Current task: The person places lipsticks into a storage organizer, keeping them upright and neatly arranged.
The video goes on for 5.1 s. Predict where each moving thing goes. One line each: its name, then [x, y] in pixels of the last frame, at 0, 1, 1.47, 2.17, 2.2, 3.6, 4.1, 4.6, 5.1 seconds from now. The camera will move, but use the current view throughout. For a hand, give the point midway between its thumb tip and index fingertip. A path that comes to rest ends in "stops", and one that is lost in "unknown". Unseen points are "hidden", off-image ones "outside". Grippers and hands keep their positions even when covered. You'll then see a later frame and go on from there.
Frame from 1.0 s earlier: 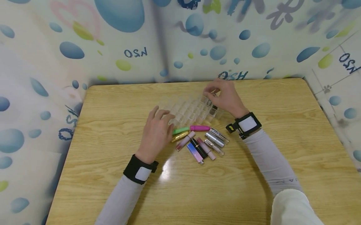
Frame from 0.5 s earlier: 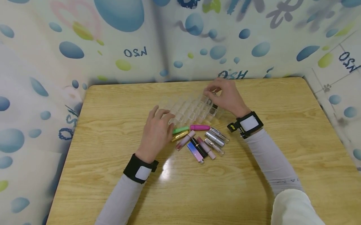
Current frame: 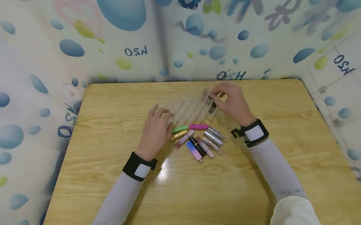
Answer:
patterned silver lipstick with red end: [217, 134] [217, 134] [216, 131] [215, 128] [215, 128] [202, 134] [203, 134] [200, 133] [200, 131]
left hand: [170, 120] [180, 122] [194, 133] [197, 136] stops
right hand: [209, 96] [217, 133] [221, 135] [219, 131] [219, 131] [206, 134] [202, 134] [199, 131] [199, 130]

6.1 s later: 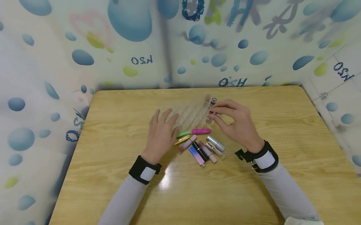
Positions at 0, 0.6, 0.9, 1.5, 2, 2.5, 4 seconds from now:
patterned silver lipstick with red end: [210, 117] [211, 109] [211, 107] [212, 104] [211, 104] [211, 105] [210, 108]
right hand: [208, 114] [209, 105] [209, 103] [210, 99] [208, 100] [208, 102] [207, 106]

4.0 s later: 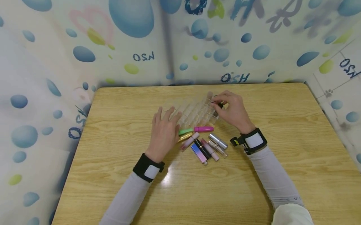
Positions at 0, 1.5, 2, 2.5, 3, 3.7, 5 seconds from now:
left hand: [176, 120] [177, 120] [177, 120] [177, 120] [180, 121] [195, 132] [201, 139]
right hand: [209, 103] [210, 104] [211, 104] [210, 112] [213, 136] [214, 140] [211, 139]

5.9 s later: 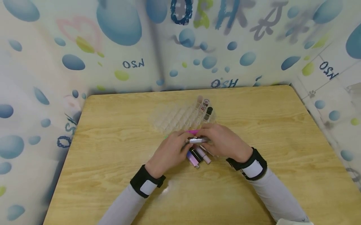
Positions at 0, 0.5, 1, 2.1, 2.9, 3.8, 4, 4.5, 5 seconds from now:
smooth silver round lipstick: [197, 140] [198, 138] [198, 137] [198, 136] [195, 136] [200, 126] [202, 123] [206, 116] [208, 111]
left hand: [190, 140] [189, 141] [190, 141] [192, 143] [192, 142] [169, 123] [167, 123] stops
right hand: [196, 142] [201, 140] [203, 137] [194, 137] [194, 138] [199, 127] [200, 123] [204, 115] [207, 111]

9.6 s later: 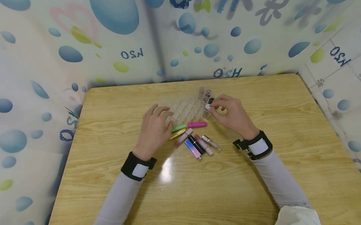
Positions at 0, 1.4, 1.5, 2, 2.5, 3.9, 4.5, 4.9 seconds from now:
clear and pale gold lipstick: [212, 143] [211, 139] [211, 138] [207, 133] [201, 132] [197, 130] [206, 109] [201, 97]
pale pink lip gloss tube: [204, 145] [204, 145] [204, 145] [204, 145] [208, 145] hidden [224, 127] [225, 120]
black lipstick with gold band: [197, 145] [197, 145] [197, 145] [197, 145] [201, 145] [205, 140] [200, 142] [200, 142]
left hand: [169, 118] [193, 134] [193, 135] [195, 136] [194, 134] [195, 132] [180, 121] [172, 118]
right hand: [207, 111] [213, 142] [212, 141] [206, 135] [201, 135] [196, 126] [206, 103] [201, 92]

